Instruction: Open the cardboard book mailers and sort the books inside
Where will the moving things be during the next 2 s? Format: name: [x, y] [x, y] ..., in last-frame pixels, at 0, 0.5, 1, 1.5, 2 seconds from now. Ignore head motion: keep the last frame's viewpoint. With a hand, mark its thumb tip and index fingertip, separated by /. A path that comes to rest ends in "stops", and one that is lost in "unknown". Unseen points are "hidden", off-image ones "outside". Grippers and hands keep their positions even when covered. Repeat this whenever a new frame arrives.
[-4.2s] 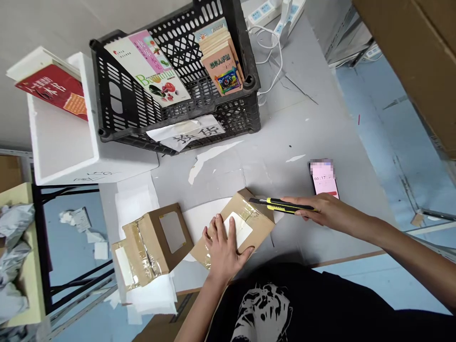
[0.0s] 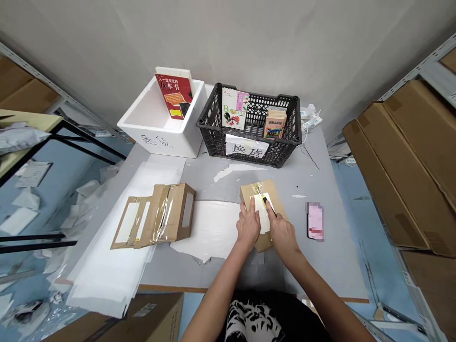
black and yellow utility knife: [269, 208] [270, 213] [272, 219] [268, 201] [270, 208]
right hand: [276, 223]/[267, 203] [279, 231]/[269, 211] [283, 238]/[270, 216] [276, 215]/[268, 196] [278, 225]/[269, 205]

